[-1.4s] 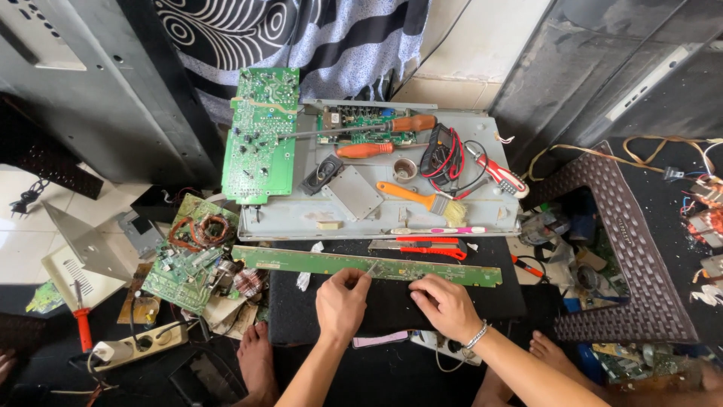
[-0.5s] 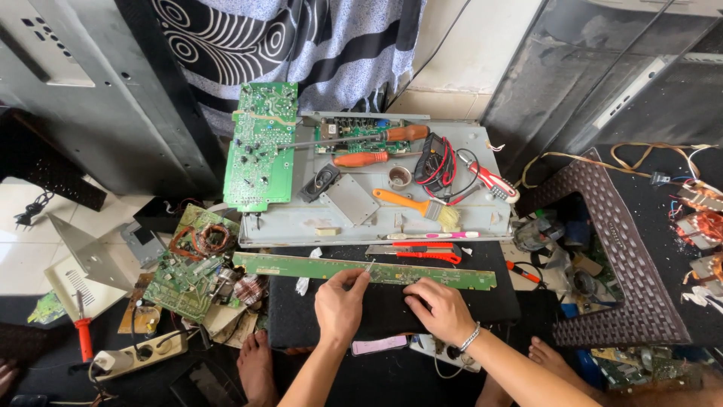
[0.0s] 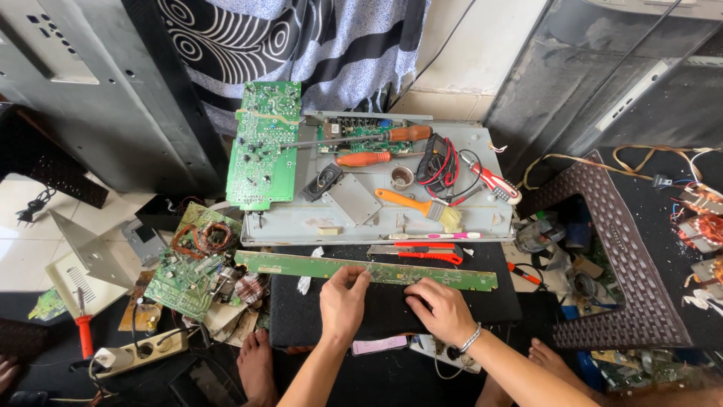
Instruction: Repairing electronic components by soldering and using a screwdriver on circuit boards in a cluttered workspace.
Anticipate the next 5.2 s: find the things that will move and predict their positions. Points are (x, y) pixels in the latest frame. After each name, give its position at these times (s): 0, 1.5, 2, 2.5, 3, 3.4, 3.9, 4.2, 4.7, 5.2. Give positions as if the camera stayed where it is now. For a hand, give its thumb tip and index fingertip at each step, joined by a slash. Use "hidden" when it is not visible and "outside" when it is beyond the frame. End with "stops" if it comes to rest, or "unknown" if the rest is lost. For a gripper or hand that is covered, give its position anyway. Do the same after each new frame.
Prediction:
orange and black soldering iron: (522, 272) (546, 272) (530, 281) (544, 327) (628, 317) (466, 284) (452, 275) stops
small thin metal tool: (368, 267) (375, 271) (366, 288) (357, 305) (388, 296) (374, 276) (371, 267) stops
right hand: (410, 298)/(410, 294) (583, 266)/(573, 270) (546, 275)/(539, 284) (564, 329)/(555, 333) (657, 326)/(640, 325) (481, 284)/(471, 277) (469, 272)/(457, 267) stops

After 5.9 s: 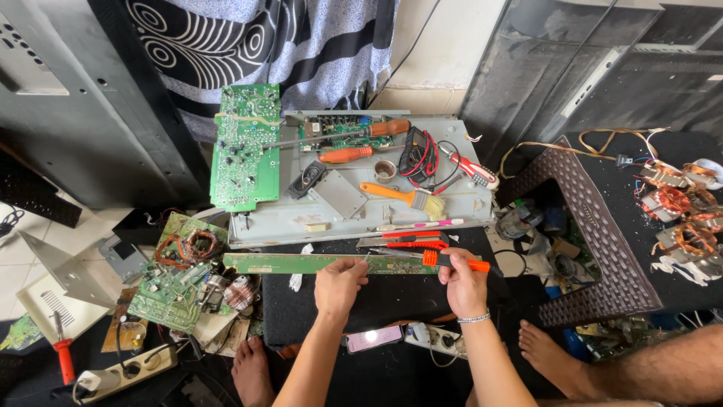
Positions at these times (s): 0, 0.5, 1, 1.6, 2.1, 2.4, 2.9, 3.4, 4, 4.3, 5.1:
orange and black soldering iron: (438, 259) (439, 260) (439, 259) (435, 256) (436, 253) (437, 252) (438, 246) stops
small thin metal tool: (366, 258) (366, 258) (367, 257) (367, 256) (366, 255) (362, 254) (355, 256) (326, 273) (291, 293) stops
left hand: (366, 267)/(365, 267) (366, 267)/(365, 267) (366, 268)/(365, 267) (366, 267)/(366, 266) (365, 265)/(365, 265) (361, 264)/(361, 264) (354, 267)/(353, 265) (340, 264)/(346, 266) (333, 269)/(330, 267) (339, 266)/(333, 267) (338, 265)/(334, 269)
right hand: (453, 254)/(443, 252) (454, 255)/(442, 253) (454, 254)/(443, 252) (447, 255)/(440, 248) (448, 254)/(441, 247) (450, 251)/(441, 245) (452, 245)/(444, 240) (450, 242)/(442, 237) stops

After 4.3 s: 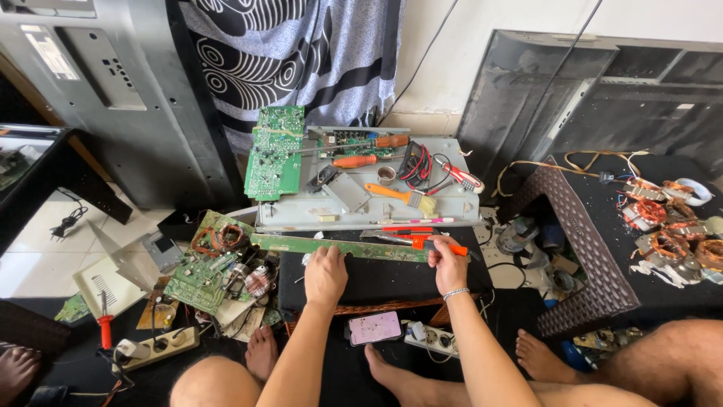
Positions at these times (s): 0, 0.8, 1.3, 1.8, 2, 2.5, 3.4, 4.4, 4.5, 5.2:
orange and black soldering iron: (426, 243) (426, 243) (429, 242) (428, 244) (429, 243) (430, 240) (530, 220) (420, 250) (415, 251) (413, 253)
small thin metal tool: (299, 280) (301, 276) (300, 276) (302, 279) (302, 279) (303, 287) hidden (343, 248) (343, 247) hidden
right hand: (434, 240)/(430, 237) (436, 239)/(431, 237) (439, 237)/(433, 236) (439, 236)/(433, 237) (441, 235)/(433, 236) (441, 231)/(431, 233) (536, 223)/(538, 214) (435, 249)/(424, 241) (430, 250)/(418, 243) (425, 249)/(414, 245)

